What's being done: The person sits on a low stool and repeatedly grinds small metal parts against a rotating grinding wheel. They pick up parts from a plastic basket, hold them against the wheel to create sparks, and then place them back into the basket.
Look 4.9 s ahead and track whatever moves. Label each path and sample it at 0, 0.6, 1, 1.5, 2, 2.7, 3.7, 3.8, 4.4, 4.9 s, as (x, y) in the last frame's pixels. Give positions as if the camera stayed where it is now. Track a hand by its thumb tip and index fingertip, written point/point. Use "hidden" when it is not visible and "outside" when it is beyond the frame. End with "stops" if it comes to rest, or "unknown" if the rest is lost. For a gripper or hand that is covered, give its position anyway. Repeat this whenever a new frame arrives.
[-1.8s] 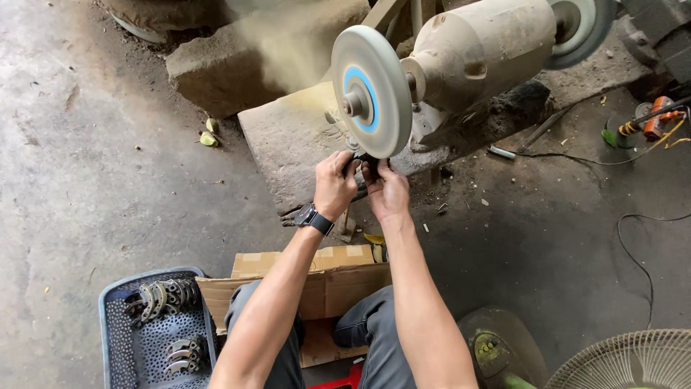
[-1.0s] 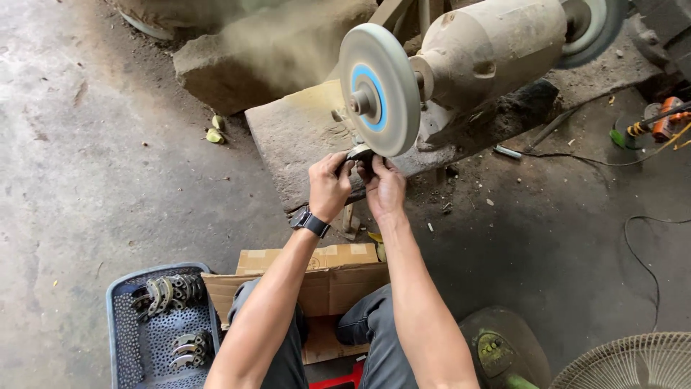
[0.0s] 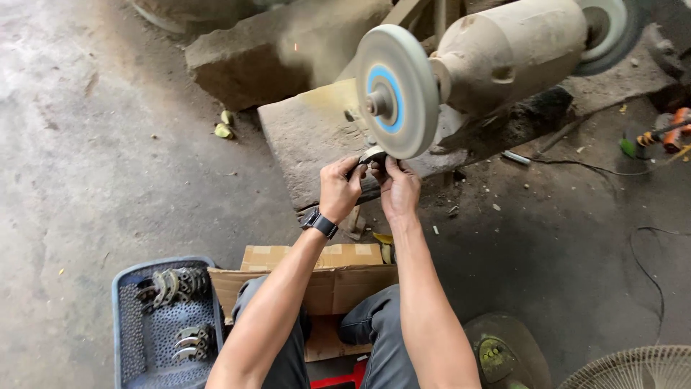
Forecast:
curved brake shoe with yellowish lining: (373, 153) (373, 157) (374, 154) (378, 162) (372, 160) (366, 159) (376, 158) (378, 157) (385, 157) (386, 159)
left hand: (363, 165)/(362, 158) (363, 171)/(364, 163) (364, 171)/(364, 163) (370, 180)/(371, 173) (363, 179)/(365, 171) (352, 177)/(354, 168) (363, 168)/(362, 157) (369, 165)/(367, 159) (381, 157)/(379, 155) (378, 161)/(376, 154)
right hand: (390, 155)/(387, 149) (389, 158)/(384, 152) (390, 156)/(385, 148) (395, 159)/(392, 154) (389, 159)/(385, 153) (381, 160)/(376, 156) (394, 162)/(389, 156) (401, 161)/(394, 156) (409, 158)/(402, 152) (412, 159)/(402, 154)

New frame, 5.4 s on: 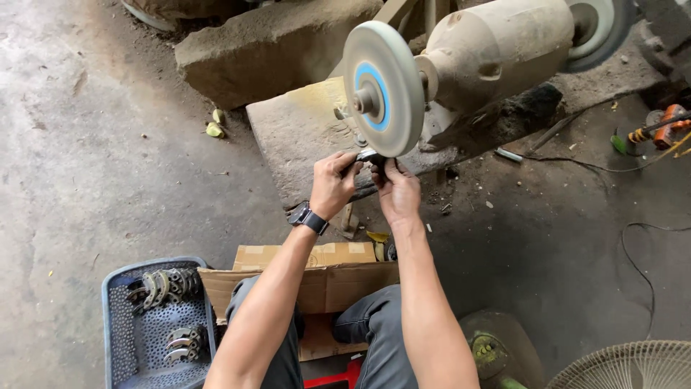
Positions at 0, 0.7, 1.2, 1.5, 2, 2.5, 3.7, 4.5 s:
curved brake shoe with yellowish lining: (368, 157) (360, 156) (378, 163) (387, 166) (365, 157) (377, 162) (271, 187) (168, 281)
left hand: (360, 163)/(361, 155) (350, 169)/(351, 158) (361, 164)/(358, 159) (373, 166)/(372, 164) (356, 176)/(356, 171) (351, 170)/(361, 158) (268, 219)/(269, 200) (179, 297)/(175, 291)
right hand: (392, 159)/(385, 154) (381, 156)/(376, 151) (393, 166)/(383, 164) (404, 168)/(395, 166) (381, 157)/(376, 154) (387, 167)/(382, 163) (284, 170)/(278, 177) (154, 258)/(157, 256)

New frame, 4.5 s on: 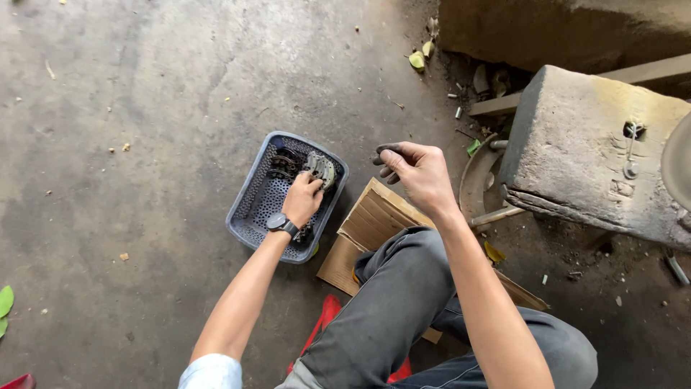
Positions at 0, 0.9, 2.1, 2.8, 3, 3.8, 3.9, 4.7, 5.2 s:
curved brake shoe with yellowish lining: (326, 173) (337, 166) hidden (298, 175) stops
curved brake shoe with gray lining: hidden hidden (532, 290) (585, 208) (582, 196) (589, 181) (589, 185) (591, 180) (600, 181)
left hand: (321, 191)/(321, 184) (327, 183)/(325, 182) (593, 303)/(603, 293) (570, 204)/(575, 198) (576, 191)/(580, 184) (585, 178)/(585, 173) (587, 179)/(588, 174) (577, 184)/(575, 179) (587, 187)/(589, 181)
right hand: (384, 153)/(379, 152) (543, 207)/(533, 194) (528, 284)/(533, 289) (587, 215)/(586, 205) (587, 205)/(585, 197) (599, 193)/(594, 185) (600, 197)/(594, 187) (608, 191)/(604, 183) (613, 195)/(610, 187)

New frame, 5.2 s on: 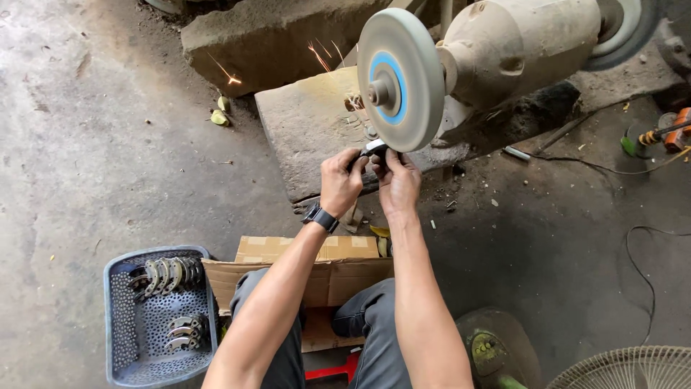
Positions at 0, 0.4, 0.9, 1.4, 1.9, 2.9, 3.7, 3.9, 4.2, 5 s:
left hand: (365, 159)/(364, 154) (370, 159)/(366, 156) (365, 169)/(364, 161) (355, 165)/(355, 161) (353, 163)/(353, 155) (361, 168)/(361, 163) (354, 162)/(354, 155) (345, 163)/(345, 158) (356, 167)/(357, 158) (356, 164)/(356, 157)
right hand: (393, 149)/(389, 144) (398, 148)/(395, 143) (392, 157)/(388, 150) (379, 148)/(375, 144) (378, 148)/(375, 142) (388, 153)/(383, 148) (381, 150)/(377, 144) (374, 148)/(368, 144) (383, 153)/(379, 148) (384, 150)/(380, 146)

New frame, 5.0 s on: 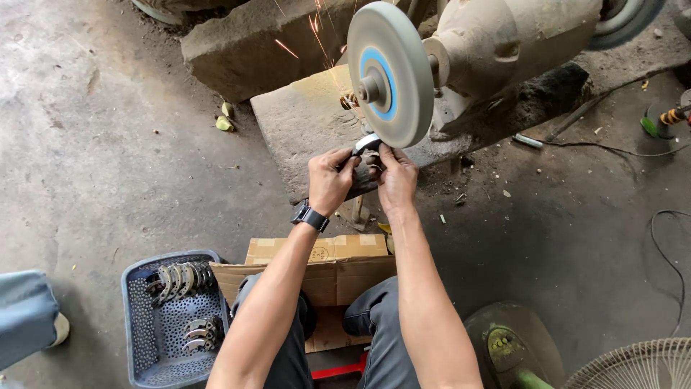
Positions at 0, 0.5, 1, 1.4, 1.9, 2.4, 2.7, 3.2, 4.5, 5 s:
curved brake shoe with gray lining: (367, 143) (367, 141) (368, 150) (369, 146) (368, 148) (366, 149) (380, 151) (390, 150) (383, 146) (360, 150)
left hand: (354, 159)/(354, 151) (352, 158)/(353, 149) (361, 163)/(361, 153) (360, 160)/(359, 152) (360, 162)/(360, 152) (349, 161)/(347, 152) (371, 154)/(368, 154) (381, 152)/(379, 152) (373, 155)/(371, 151) (345, 167)/(344, 161)
right hand: (383, 144)/(378, 139) (383, 145)/(377, 141) (390, 148)/(386, 141) (388, 147)/(385, 143) (391, 147)/(387, 140) (382, 152)/(376, 148) (401, 146)/(395, 141) (415, 144)/(407, 139) (404, 146)/(399, 140) (373, 153)/(368, 148)

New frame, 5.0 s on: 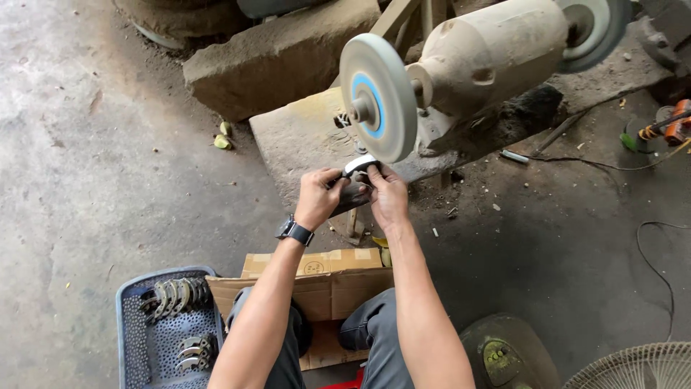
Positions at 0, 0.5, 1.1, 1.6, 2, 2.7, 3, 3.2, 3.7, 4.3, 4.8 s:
curved brake shoe with gray lining: (360, 163) (362, 161) (373, 172) (380, 175) (385, 169) (368, 167) (361, 162) (374, 164) (378, 162) (330, 176) (203, 266)
left hand: (345, 179)/(344, 174) (351, 177)/(353, 170) (359, 189)/(359, 185) (362, 189)/(361, 183) (371, 170)/(371, 171) (359, 181)/(359, 185) (345, 179)/(344, 176) (347, 172)/(356, 162) (352, 171)/(362, 157) (318, 201)/(315, 192) (206, 305)/(196, 285)
right hand: (371, 166)/(366, 161) (376, 161)/(371, 158) (387, 174)/(382, 167) (392, 178)/(385, 174) (397, 174)/(388, 173) (381, 164)/(377, 159) (373, 165)/(366, 163) (385, 169)/(378, 164) (392, 167)/(387, 161) (346, 167)/(341, 163) (208, 246)/(199, 248)

